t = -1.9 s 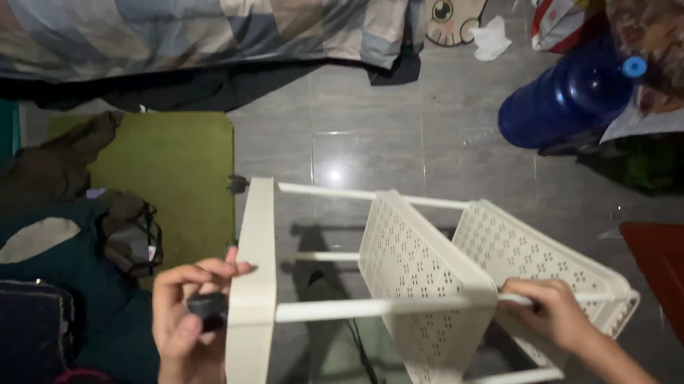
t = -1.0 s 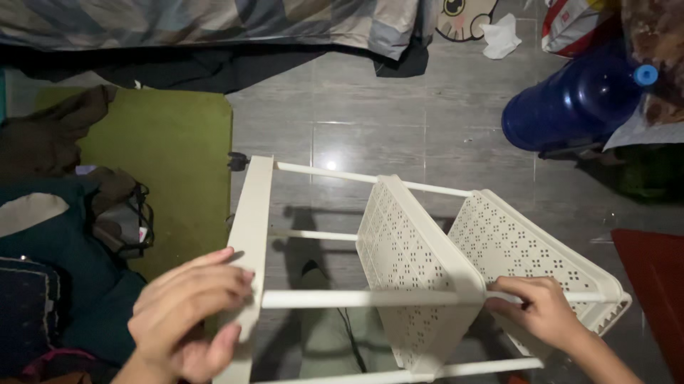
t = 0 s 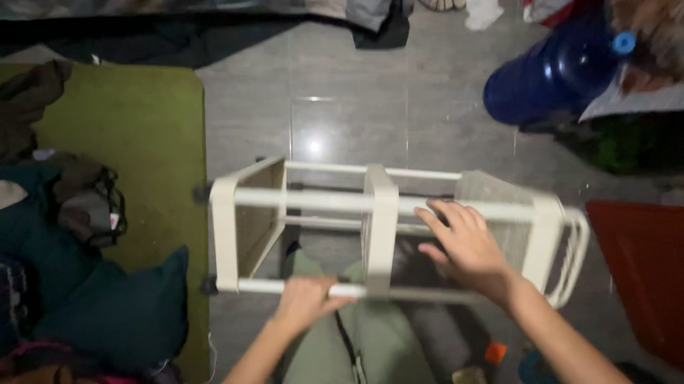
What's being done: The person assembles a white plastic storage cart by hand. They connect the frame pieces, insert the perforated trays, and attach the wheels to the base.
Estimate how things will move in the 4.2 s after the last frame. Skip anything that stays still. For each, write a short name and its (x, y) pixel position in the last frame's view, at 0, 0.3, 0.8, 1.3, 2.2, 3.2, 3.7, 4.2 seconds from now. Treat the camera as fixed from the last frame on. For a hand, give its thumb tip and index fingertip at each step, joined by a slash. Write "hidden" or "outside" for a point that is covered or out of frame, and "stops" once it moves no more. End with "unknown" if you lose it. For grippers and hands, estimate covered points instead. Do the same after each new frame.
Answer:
white plastic three-tier storage cart: (379, 233) (371, 242) (364, 244) (366, 248) (361, 243) (345, 229) (334, 244) (316, 274)
left hand: (352, 299)/(331, 294) (348, 271)/(321, 268) (340, 283)/(315, 282) (344, 293)/(323, 291) (302, 311)/(277, 304) (304, 299)/(328, 266) (309, 331)/(333, 300) (281, 361)/(297, 340)
right hand: (425, 250)/(424, 215) (420, 267)/(425, 248) (406, 274)/(419, 271) (404, 282)/(407, 279) (563, 276)/(551, 255) (614, 302)/(592, 290) (654, 309)/(613, 288) outside/(621, 285)

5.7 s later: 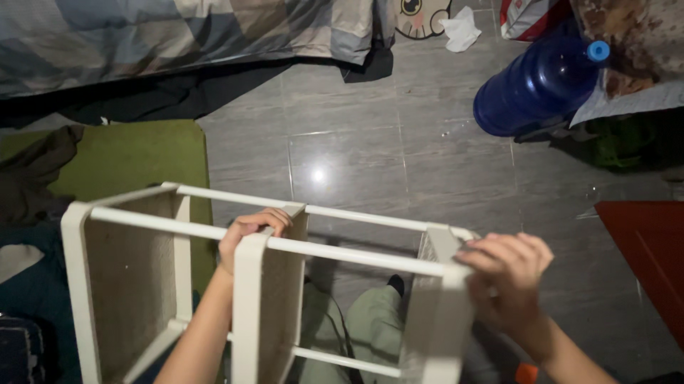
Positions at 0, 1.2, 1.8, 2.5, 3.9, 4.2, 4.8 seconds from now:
white plastic three-tier storage cart: (278, 293) (318, 186) (371, 242) (372, 254) (376, 239) (407, 221) (431, 209)
left hand: (252, 227)/(276, 239) (259, 145)/(278, 152) (332, 213)/(352, 217) (340, 259)/(344, 271) (322, 291)/(315, 274) (297, 265)/(264, 257) (300, 232)/(285, 227)
right hand: (473, 271)/(463, 256) (398, 257)/(422, 246) (333, 218)/(345, 207) (370, 204)/(381, 188) (393, 206)/(396, 214) (416, 213)/(415, 215) (453, 199)/(443, 201)

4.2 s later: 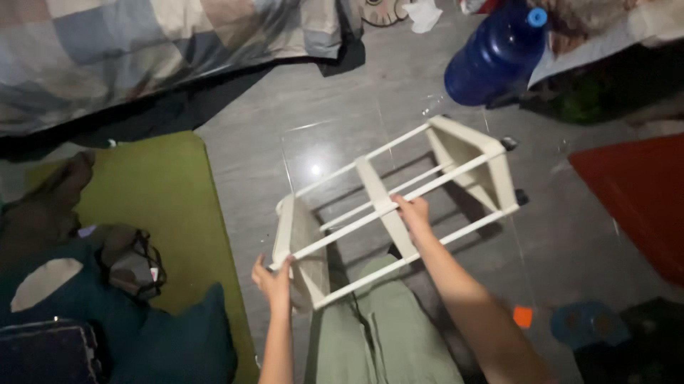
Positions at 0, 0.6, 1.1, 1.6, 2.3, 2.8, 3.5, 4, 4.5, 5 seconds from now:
white plastic three-tier storage cart: (385, 208) (402, 194) (415, 235) (449, 276) (428, 279) (383, 270) (375, 274) (349, 252) (380, 250) (391, 239)
left hand: (289, 262)/(258, 259) (287, 231)/(274, 229) (218, 209)/(243, 195) (137, 282)/(169, 248) (171, 278)/(187, 278) (150, 305)/(168, 310) (155, 298)/(170, 305) (203, 261)/(213, 264) (253, 220)/(261, 224) (255, 251)/(272, 247)
right hand: (393, 200)/(393, 203) (417, 182)/(411, 186) (457, 192)/(444, 182) (523, 276)/(497, 213) (575, 170)/(550, 214) (561, 169)/(543, 200) (528, 147)/(517, 175) (404, 285)/(406, 264) (406, 279)/(419, 265) (415, 256)/(429, 254)

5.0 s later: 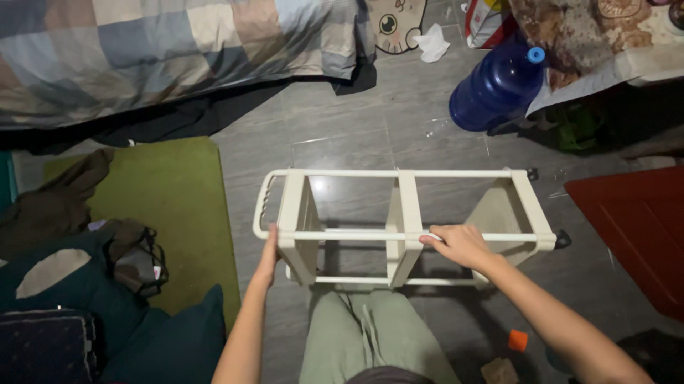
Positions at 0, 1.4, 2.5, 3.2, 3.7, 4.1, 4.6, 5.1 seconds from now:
white plastic three-tier storage cart: (401, 226) (391, 214) (398, 207) (390, 216) (393, 218) (393, 200) (384, 182) (384, 199)
left hand: (272, 228)/(287, 228) (209, 216)/(224, 202) (226, 221)/(246, 210) (151, 212)/(195, 182) (229, 234)/(254, 225) (265, 250)/(264, 258) (258, 233)/(266, 251) (259, 211)/(257, 221)
right hand: (423, 239)/(436, 240) (420, 230)/(430, 230) (421, 231)/(441, 233) (418, 225)/(439, 233) (414, 219)/(434, 222) (435, 155)/(448, 163) (427, 240)/(437, 225) (438, 210)/(451, 219)

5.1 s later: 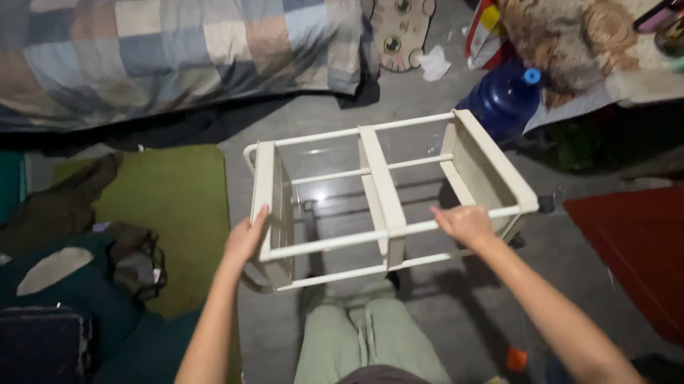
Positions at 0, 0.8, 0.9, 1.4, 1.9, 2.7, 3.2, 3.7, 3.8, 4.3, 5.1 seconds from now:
white plastic three-tier storage cart: (382, 201) (401, 201) (397, 202) (393, 205) (382, 202) (378, 218) (377, 224) (385, 217) (382, 215) (390, 211) (343, 216)
left hand: (260, 208)/(258, 220) (170, 221)/(185, 228) (212, 226)/(220, 228) (220, 215)/(242, 203) (208, 185)/(249, 187) (103, 185)/(135, 151) (75, 177)/(151, 142) (189, 186)/(225, 169) (218, 195)/(237, 176) (227, 249)/(208, 238) (271, 222)/(273, 239)
right hand: (433, 212)/(446, 221) (454, 189)/(466, 202) (451, 190)/(465, 204) (450, 193)/(464, 209) (444, 196)/(455, 215) (448, 203)/(460, 219) (438, 201)/(456, 217) (439, 203)/(454, 217) (437, 202)/(453, 217) (451, 187)/(467, 207) (437, 228)/(438, 224)

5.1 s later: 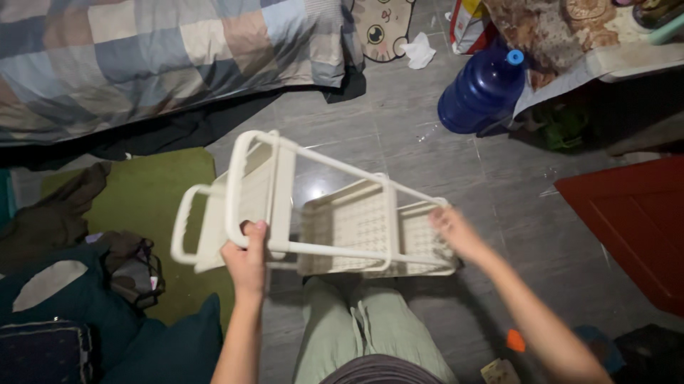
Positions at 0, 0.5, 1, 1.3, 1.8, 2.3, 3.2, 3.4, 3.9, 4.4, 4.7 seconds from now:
white plastic three-tier storage cart: (331, 213) (325, 199) (332, 193) (363, 212) (400, 202) (395, 207) (390, 211) (385, 207) (390, 205) (384, 201) (366, 203)
left hand: (259, 223)/(263, 240) (228, 224)/(230, 245) (217, 221)/(219, 232) (199, 210)/(226, 212) (176, 253)/(188, 237) (227, 221)/(238, 214) (199, 246)/(214, 232) (247, 232)/(268, 224) (173, 242)/(203, 225) (168, 221)/(200, 196) (185, 220)/(216, 195)
right hand: (431, 221)/(432, 217) (406, 229)/(421, 205) (401, 224)/(405, 222) (415, 207)/(424, 211) (449, 205)/(457, 209) (446, 201)/(455, 206) (433, 203)/(444, 209) (427, 203)/(436, 208) (429, 201)/(445, 206) (438, 201)/(449, 200) (415, 202)/(432, 206)

